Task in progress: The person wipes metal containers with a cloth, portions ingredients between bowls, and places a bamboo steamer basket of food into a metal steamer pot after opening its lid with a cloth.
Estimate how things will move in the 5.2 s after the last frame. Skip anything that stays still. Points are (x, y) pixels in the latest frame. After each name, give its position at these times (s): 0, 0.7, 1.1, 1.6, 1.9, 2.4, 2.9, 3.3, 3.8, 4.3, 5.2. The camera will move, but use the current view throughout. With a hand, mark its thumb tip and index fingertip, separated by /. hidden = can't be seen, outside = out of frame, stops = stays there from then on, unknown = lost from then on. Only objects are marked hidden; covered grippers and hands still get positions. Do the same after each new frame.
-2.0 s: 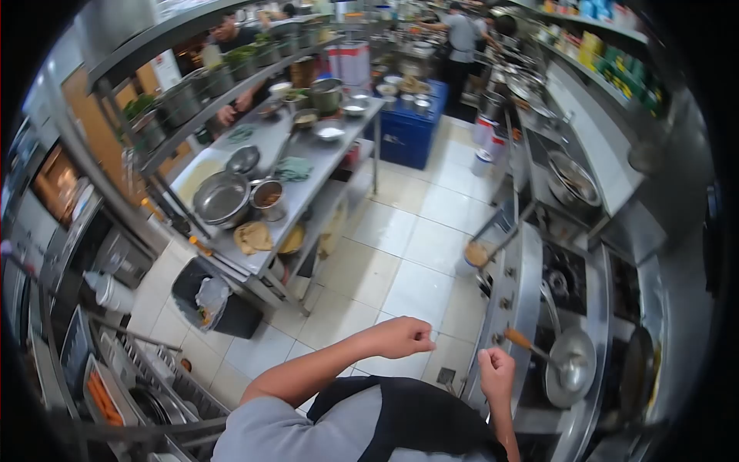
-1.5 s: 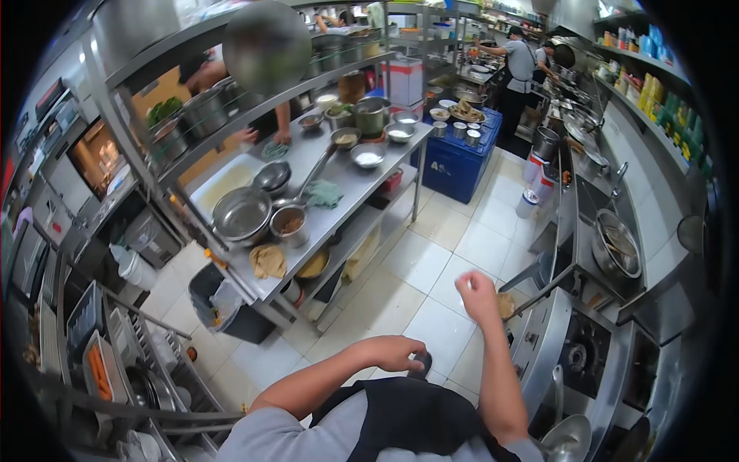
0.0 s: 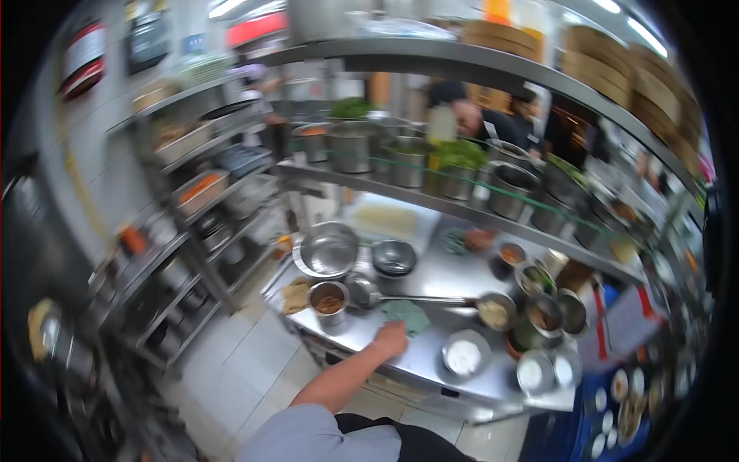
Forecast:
yellow cloth: (42, 327) (42, 327) (42, 327) (40, 334) (25, 313) (79, 394) (133, 449) (76, 390) (50, 327) (35, 316) (44, 335)
left hand: (402, 339)/(400, 324) (239, 380)/(241, 372) (211, 451)/(219, 454) (165, 450)/(174, 449) (156, 435)/(165, 435) (74, 386)/(68, 398) (132, 448)/(128, 456) (62, 391)/(65, 394) (41, 324)/(36, 327) unknown
right hand: (450, 426)/(449, 430) (296, 385)/(303, 386) (171, 376)/(175, 372) (33, 315)/(36, 307) unknown

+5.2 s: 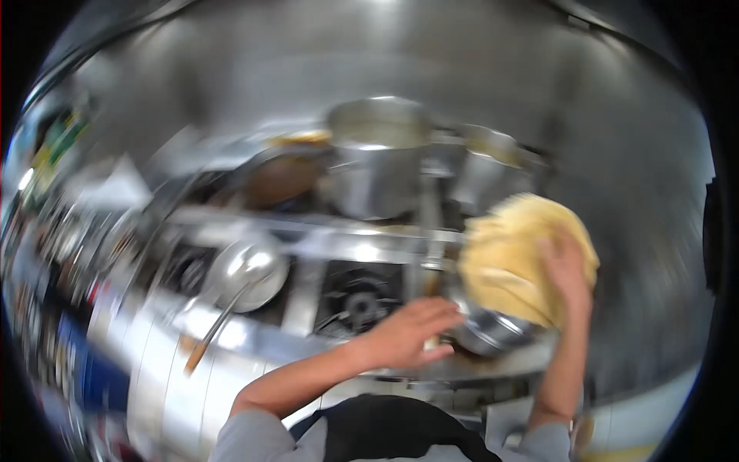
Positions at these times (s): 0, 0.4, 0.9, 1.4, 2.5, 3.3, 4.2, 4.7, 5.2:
yellow cloth: (525, 256) hidden hidden hidden hidden hidden (204, 234) stops
green cloth: hidden hidden hidden hidden (55, 292) (81, 243) (75, 221) (77, 221) (72, 237)

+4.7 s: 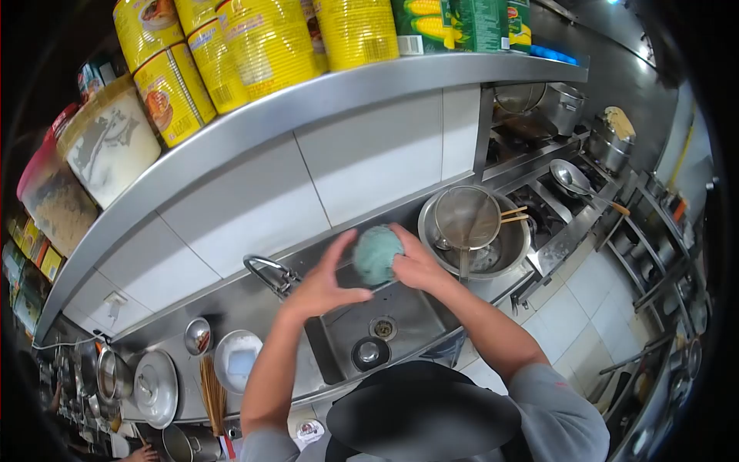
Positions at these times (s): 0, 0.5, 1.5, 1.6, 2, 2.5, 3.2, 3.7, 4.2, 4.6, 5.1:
green cloth: (376, 254) (366, 322) (332, 282) (350, 302) (349, 271) (358, 303) (370, 291) (332, 253) (363, 273) (387, 286) (411, 358)
left hand: (366, 289)/(351, 233) (379, 307)/(379, 310) (341, 291)/(340, 289) (346, 295)/(346, 298) (333, 280)/(328, 269) (340, 290)/(338, 288) (336, 321)/(333, 321) (296, 248)/(299, 239) (350, 253)/(340, 254) (361, 279)/(354, 276) (375, 338)/(379, 327)
right hand: (386, 252)/(376, 231) (380, 274)/(348, 270) (359, 295)/(349, 272) (361, 296)/(339, 280) (353, 274)/(354, 269) (344, 318)/(352, 314) (348, 295)/(323, 290) (323, 266)/(325, 259) (331, 286)/(346, 293) (363, 290)/(361, 296) (404, 351)/(407, 335)

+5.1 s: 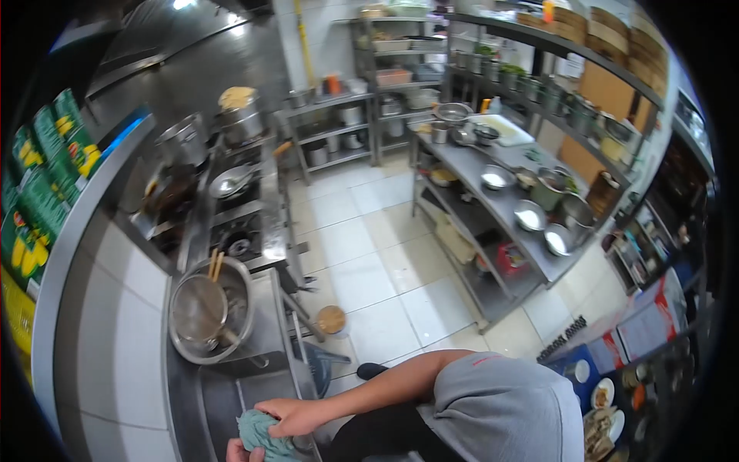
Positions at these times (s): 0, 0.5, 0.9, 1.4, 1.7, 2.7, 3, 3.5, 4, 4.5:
green cloth: (263, 435) (404, 330) (525, 292) (543, 295) (583, 337) (585, 326) (587, 280) (628, 296) (629, 262) (656, 285)
small steel container: hidden (557, 411) (557, 411) (557, 411) (562, 416) (593, 320) (616, 285) (629, 263) (652, 270) (652, 283)
left hand: (258, 447)/(251, 439) (372, 308)/(369, 313) (521, 266)/(518, 267) (551, 282)/(551, 283) (593, 331)/(589, 342) (605, 297)/(600, 317) (608, 262)/(615, 282) (615, 244)/(622, 258) (634, 251)/(638, 260) (641, 289)/(651, 262)
right hand: (271, 430)/(259, 422) (440, 309)/(438, 310) (539, 307)/(544, 288) (555, 307)/(561, 300) (553, 398)/(570, 403) (604, 302)/(598, 314) (620, 321)/(621, 321) (642, 310)/(635, 294) (636, 268)/(642, 254) (630, 285)/(633, 271)

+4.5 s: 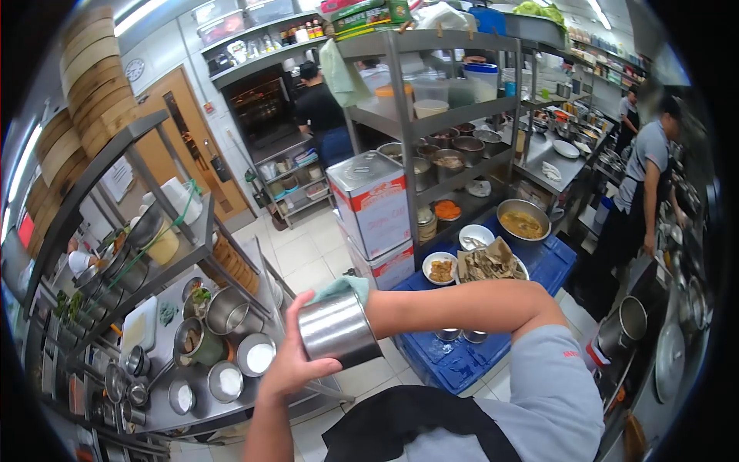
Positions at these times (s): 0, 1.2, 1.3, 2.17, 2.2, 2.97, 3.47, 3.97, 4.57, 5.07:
green cloth: (343, 288) (382, 331) (363, 353) (368, 398) (368, 400) (365, 325) (334, 383) (317, 412) (230, 444) (387, 410)
small steel container: (339, 331) (338, 358) (331, 365) (316, 365) (314, 366) (331, 376) (336, 370) (261, 425) (170, 441) (148, 393)
left hand: (345, 363)/(305, 293) (294, 368)/(342, 338) (310, 374)/(338, 334) (316, 406)/(285, 332) (310, 399)/(290, 330) (321, 414)/(306, 341) (323, 409)/(337, 378) (276, 444)/(234, 416) (180, 444)/(168, 448) (166, 423)/(162, 424)
right hand: (331, 351)/(311, 348) (397, 336)/(378, 309) (359, 376)/(342, 354) (321, 374)/(291, 357) (324, 376)/(294, 360) (338, 404)/(302, 399) (327, 351)/(305, 358) (271, 398)/(282, 402) (219, 430)/(230, 434) (375, 433)/(382, 422)

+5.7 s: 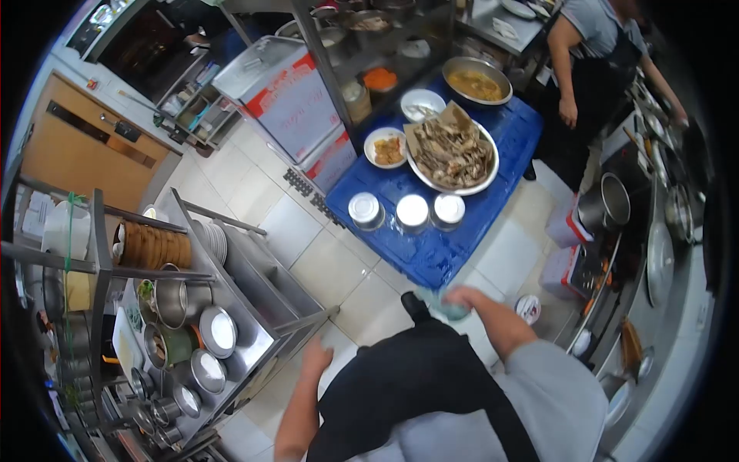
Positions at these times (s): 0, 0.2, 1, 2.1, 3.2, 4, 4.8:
green cloth: (442, 304) (454, 324) (452, 318) (279, 430) hidden (280, 360) (318, 367)
small steel container: (411, 214) (411, 214) (392, 276) (236, 398) (251, 380) (237, 362) (264, 354)
left hand: (335, 349)/(323, 334) (401, 254)/(390, 224) (376, 264)/(390, 261) (204, 426)/(199, 372) (236, 411)/(208, 350) (262, 409)/(199, 336) (273, 399)/(232, 377)
right hand: (439, 302)/(444, 303) (474, 331)/(474, 326) (450, 320)/(451, 316) (245, 405)/(214, 385) (261, 397)/(230, 387) (289, 348)/(262, 314) (275, 307)/(250, 320)

